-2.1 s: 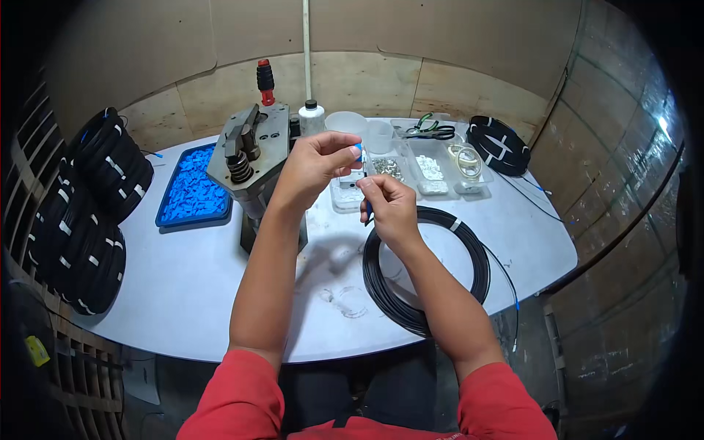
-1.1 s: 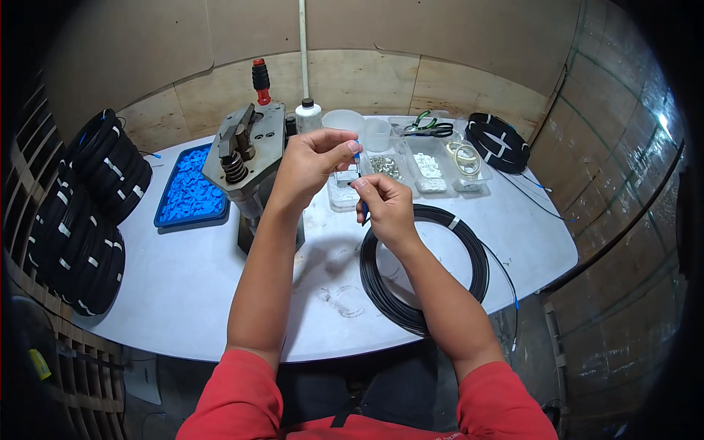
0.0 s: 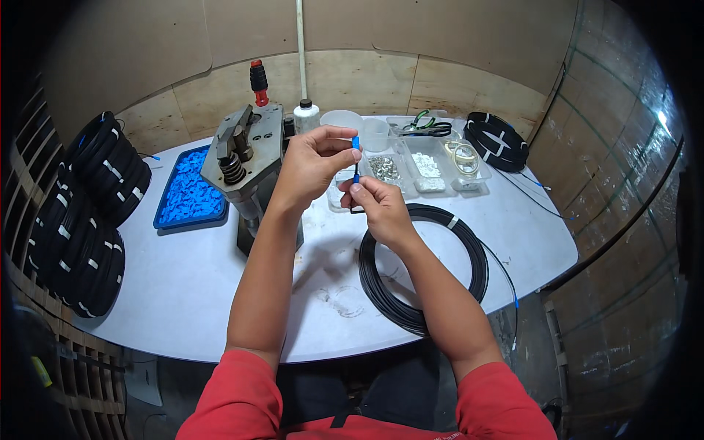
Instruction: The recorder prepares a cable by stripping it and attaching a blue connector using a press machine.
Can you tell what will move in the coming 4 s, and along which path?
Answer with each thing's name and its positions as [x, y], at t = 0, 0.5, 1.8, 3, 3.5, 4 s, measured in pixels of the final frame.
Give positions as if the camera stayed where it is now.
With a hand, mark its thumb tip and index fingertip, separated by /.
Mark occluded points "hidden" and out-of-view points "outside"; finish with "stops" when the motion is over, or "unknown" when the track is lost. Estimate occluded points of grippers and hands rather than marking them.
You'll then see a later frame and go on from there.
right hand: [350, 188]/[341, 191] [353, 180]/[345, 185] [352, 183]/[351, 187] [356, 180]/[357, 184] [356, 180]/[357, 185] unknown

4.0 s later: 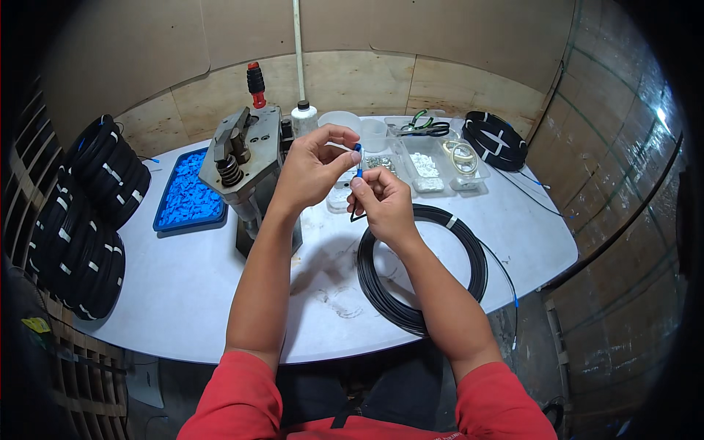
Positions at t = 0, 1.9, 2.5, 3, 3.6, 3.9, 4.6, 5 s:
left hand: [355, 155]/[354, 144] [351, 158]/[356, 144] [352, 154]/[353, 144] [350, 153]/[353, 144] [346, 144]/[350, 142] [345, 143]/[350, 140] [351, 153]/[352, 148] [356, 161]/[356, 156]

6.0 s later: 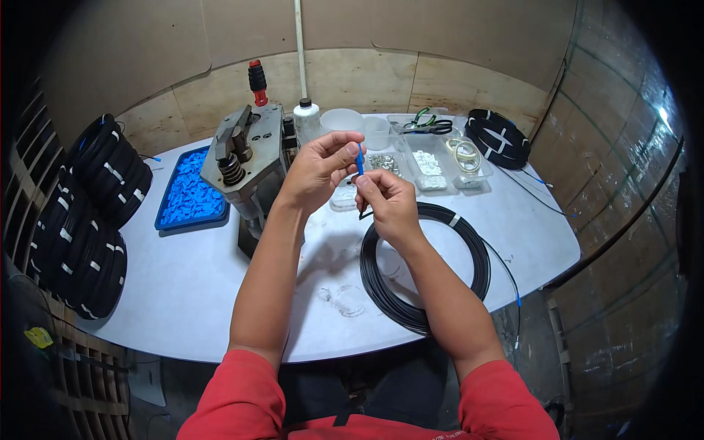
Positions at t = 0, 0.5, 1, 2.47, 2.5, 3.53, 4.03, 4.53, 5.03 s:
left hand: [352, 145]/[360, 139] [356, 147]/[362, 138] [355, 147]/[372, 149] [352, 146]/[367, 152] stops

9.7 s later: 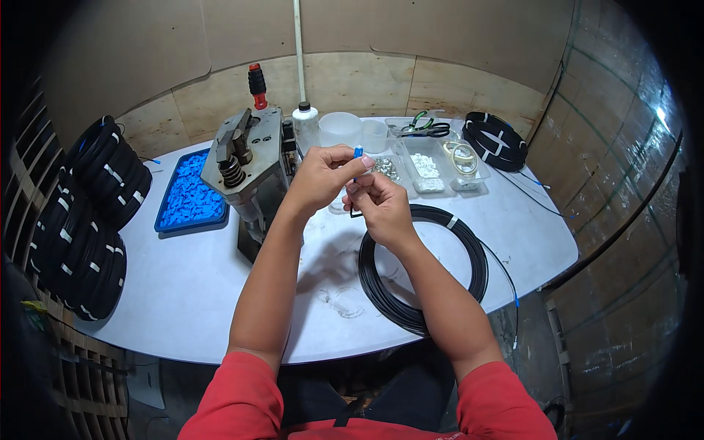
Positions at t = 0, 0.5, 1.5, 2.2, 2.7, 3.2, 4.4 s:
blue connector housing: [359, 154] [357, 153] [358, 154] [377, 144] [378, 144] [371, 145] [363, 154]
left hand: [368, 161]/[364, 173] [354, 155]/[366, 157] [352, 155]/[365, 156] [347, 157]/[357, 158] [367, 214]/[355, 210] [353, 201]/[345, 203] [338, 139]/[338, 130]
right hand: [351, 185]/[349, 191] [354, 183]/[348, 190] [356, 181]/[351, 190] [367, 171]/[360, 179] [370, 172]/[363, 177] [364, 173]/[358, 179] [361, 180]/[350, 186]

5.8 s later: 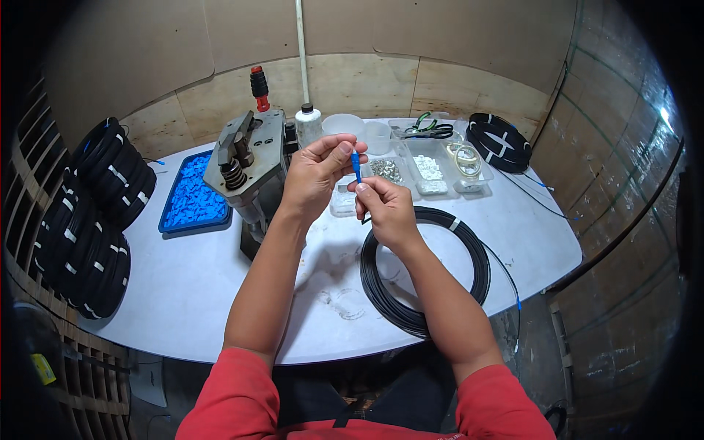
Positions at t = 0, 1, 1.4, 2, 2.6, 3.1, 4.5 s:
blue connector housing: [355, 161] [362, 156] [364, 157] [360, 154] stops
small translucent dust cap: [354, 150] [361, 146] [363, 148] [360, 143] stops
left hand: [344, 143]/[353, 137] [365, 160]/[364, 141] stops

